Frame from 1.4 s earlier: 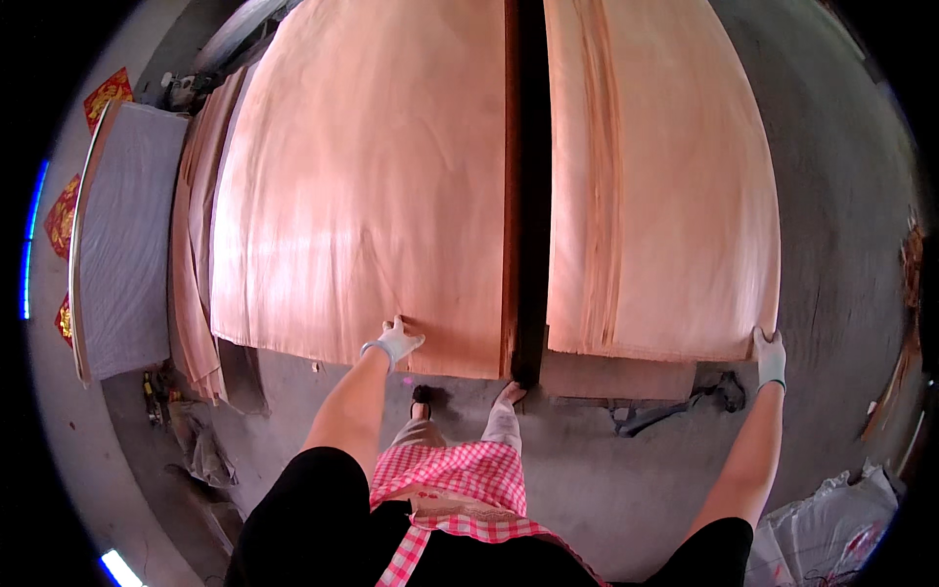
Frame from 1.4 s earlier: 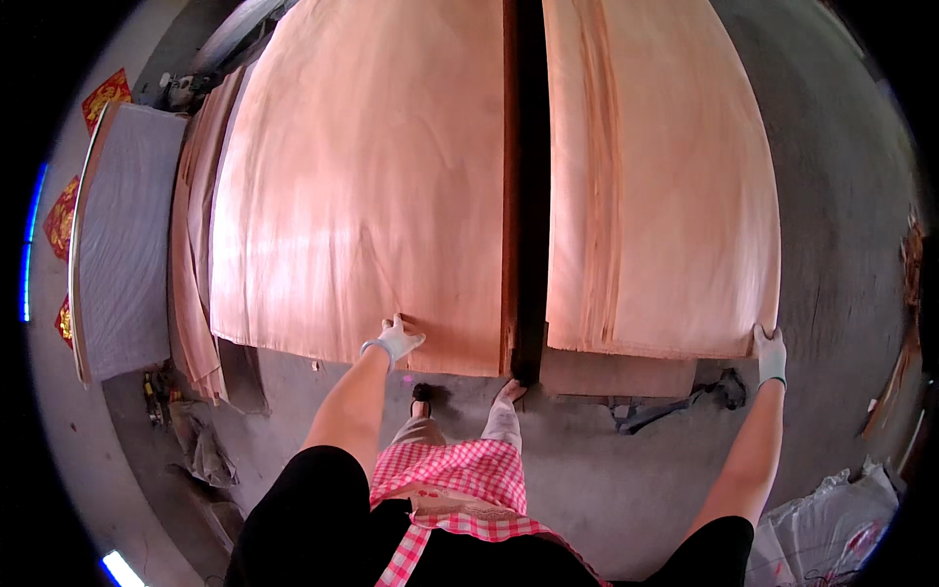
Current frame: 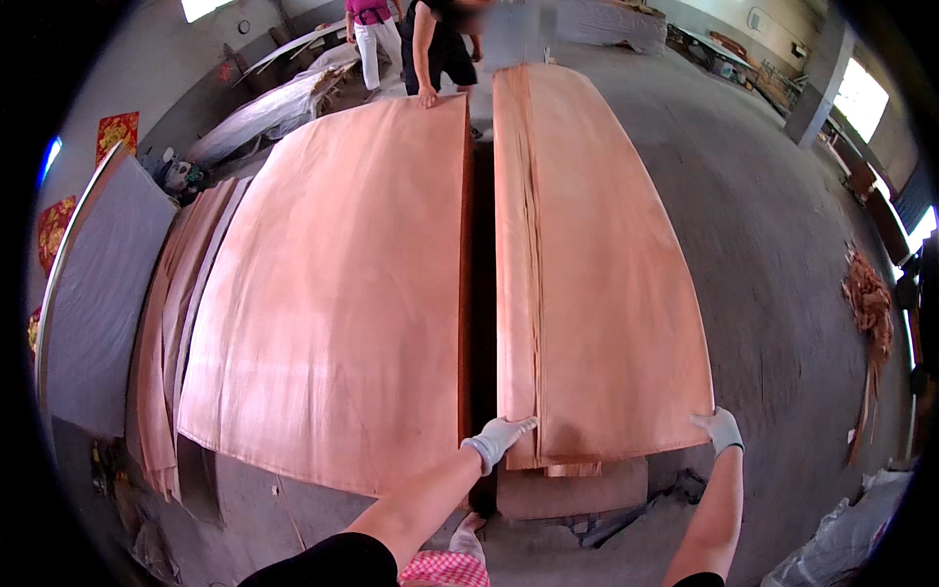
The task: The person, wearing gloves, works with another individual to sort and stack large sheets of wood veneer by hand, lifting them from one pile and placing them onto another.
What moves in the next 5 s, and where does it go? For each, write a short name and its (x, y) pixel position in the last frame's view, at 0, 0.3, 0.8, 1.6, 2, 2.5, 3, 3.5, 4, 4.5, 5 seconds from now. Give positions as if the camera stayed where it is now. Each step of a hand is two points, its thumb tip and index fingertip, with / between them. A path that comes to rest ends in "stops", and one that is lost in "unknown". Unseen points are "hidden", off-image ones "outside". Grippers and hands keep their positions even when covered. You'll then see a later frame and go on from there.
bundle of wood veneer sheets: (599, 249) (605, 245) (605, 239) (462, 219) (244, 281) (262, 293) (268, 290) (270, 293) (260, 293) (346, 302) (331, 311)
left hand: (527, 420)/(509, 424) (544, 419)/(527, 426) (556, 412)/(538, 428) (402, 395)/(406, 403) (226, 403)/(236, 407) (233, 416)/(236, 418) (248, 433)/(240, 421) (251, 425)/(246, 423) (236, 413)/(245, 405) (241, 420)/(235, 422) (214, 416)/(213, 410)
right hand: (685, 418)/(698, 414) (695, 422)/(709, 421) (706, 418)/(718, 414) (582, 433)/(600, 413) (311, 440)/(322, 433) (328, 450)/(348, 449) (319, 454)/(335, 429) (319, 456)/(333, 428) (284, 451)/(286, 432) (469, 476)/(474, 470) (466, 469)/(470, 466)

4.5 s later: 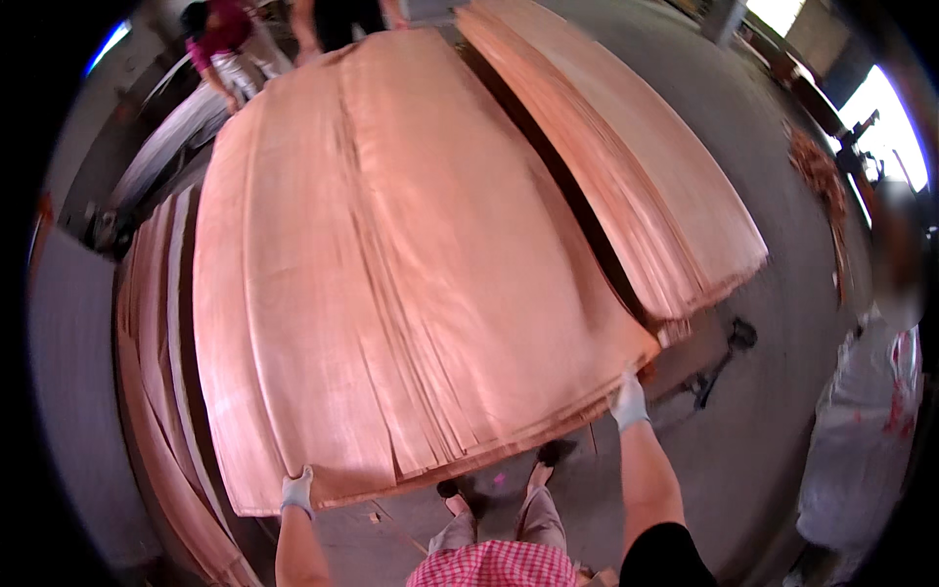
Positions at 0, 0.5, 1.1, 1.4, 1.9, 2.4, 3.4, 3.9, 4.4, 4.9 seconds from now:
bundle of wood veneer sheets: (403, 242) (393, 254) (389, 251) (401, 253) (383, 250) (355, 272) (254, 291) (280, 306) (301, 293) (369, 266)
left hand: (301, 471)/(290, 480) (280, 486)/(270, 479) (244, 482)/(239, 472) (250, 467)/(252, 471) (267, 470)/(260, 475) (331, 472)/(295, 462) (247, 478)/(258, 464) (261, 491)/(249, 490) (329, 466)/(306, 438) (343, 469)/(311, 447)
right hand: (623, 363)/(615, 360) (599, 366)/(592, 366) (594, 365)/(593, 376) (585, 364)/(582, 380) (586, 364)/(584, 374) (545, 394)/(552, 383) (238, 499)/(242, 482) (386, 435)/(393, 409) (426, 438)/(452, 394) (504, 397)/(525, 378)

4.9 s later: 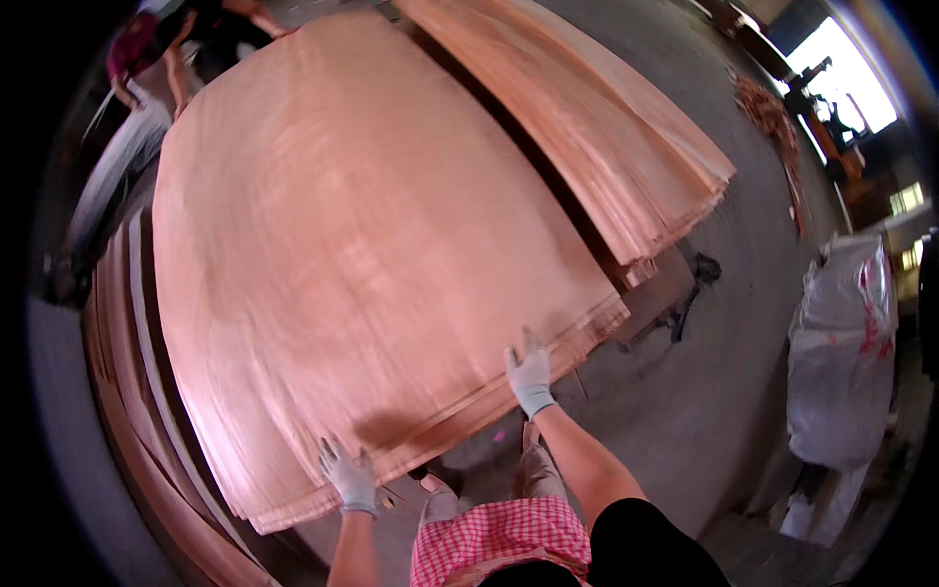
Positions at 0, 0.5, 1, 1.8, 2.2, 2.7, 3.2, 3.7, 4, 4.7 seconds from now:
bundle of wood veneer sheets: (359, 242) (427, 196) (440, 195) (438, 176) (309, 216) stops
bundle of wood veneer sheets: (594, 110) (594, 110) (594, 110) (594, 110) (602, 105) (596, 112) (594, 115) (587, 93) (586, 95) (574, 104)
left hand: (366, 448)/(330, 433) (493, 369)/(465, 335) (501, 361)/(474, 331) (484, 389)/(463, 371) (605, 328)/(588, 315) (672, 175)/(640, 182) (642, 210)/(638, 219) (663, 175)/(645, 178) (656, 151)/(662, 163) (645, 208)/(635, 210)
right hand: (511, 350)/(528, 329) (588, 305)/(583, 315) (583, 311)/(571, 323) (674, 281)/(671, 284) (713, 182)/(718, 185) (709, 200)/(709, 186) (728, 167)/(720, 172) (704, 197)/(702, 191) (699, 206)/(693, 193) (710, 194)/(709, 196)

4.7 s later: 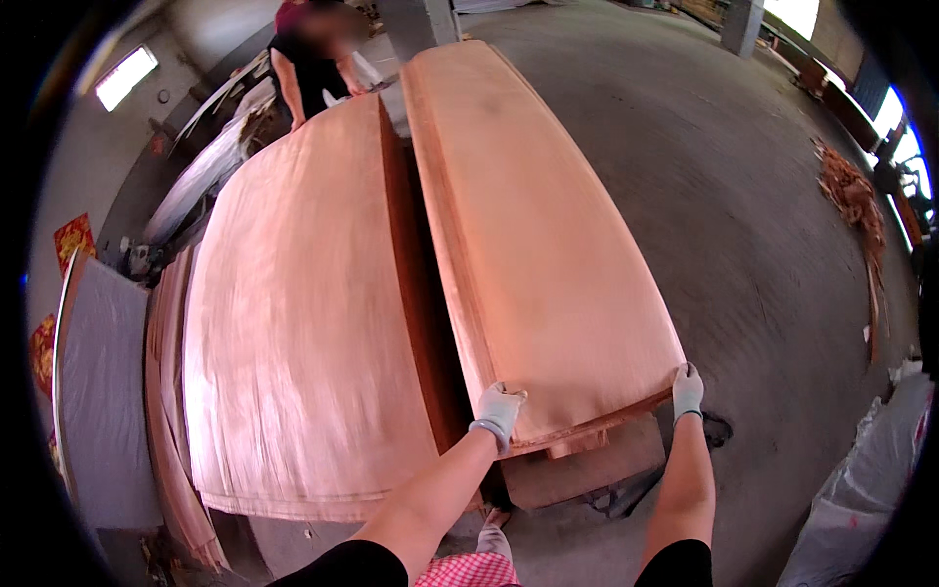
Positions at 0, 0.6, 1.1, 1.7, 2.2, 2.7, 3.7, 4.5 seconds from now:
bundle of wood veneer sheets: (536, 220) (541, 220) (512, 221) (308, 269) (193, 387) (198, 410) (232, 371) (306, 371)
left hand: (532, 391)/(524, 389) (530, 411)/(499, 419) (529, 406)/(510, 411) (365, 454)/(364, 446) (230, 497)/(228, 493) (251, 504)/(237, 496) (250, 488)/(247, 493) (237, 467)/(236, 467)
right hand: (691, 362)/(697, 360) (671, 362)/(691, 358) (661, 364)/(677, 354) (513, 432)/(528, 414) (295, 504)/(306, 497) (304, 502)/(303, 479) (291, 524)/(302, 517) (452, 502)/(464, 498)

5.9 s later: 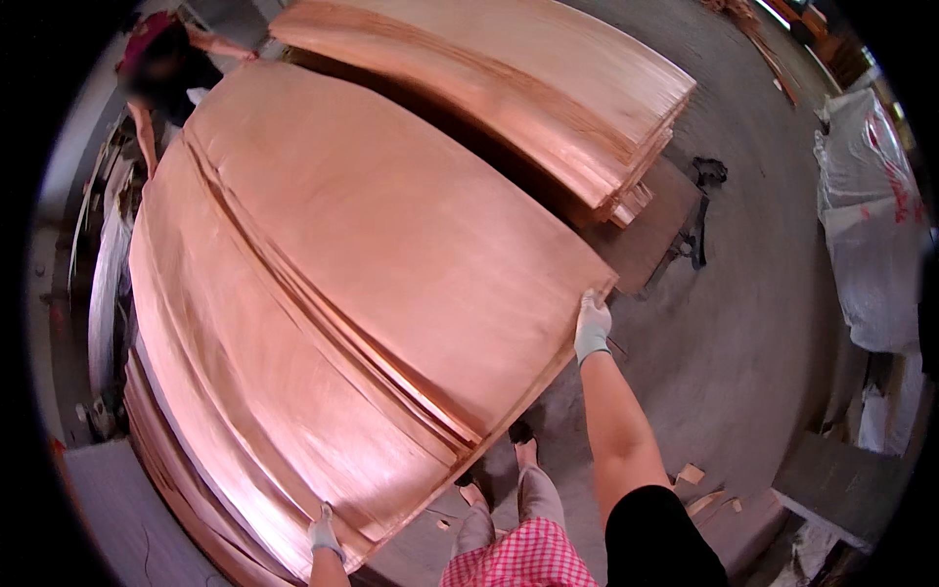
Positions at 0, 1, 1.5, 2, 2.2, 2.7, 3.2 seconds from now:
bundle of wood veneer sheets: (337, 279) (279, 349) (215, 414) (231, 395) (238, 401) (293, 328) (367, 245)
left hand: (323, 505)/(327, 517) (343, 494)/(336, 508) (343, 525)/(344, 512) (347, 586)/(347, 584) (343, 550)/(315, 542) (347, 526)/(315, 518) (466, 374)/(425, 354)
right hand: (587, 289)/(589, 298) (465, 441)/(476, 418) (341, 571)/(343, 555) (391, 507)/(395, 484) (426, 478)/(428, 439) (490, 394)/(505, 358) (595, 300)/(617, 297)

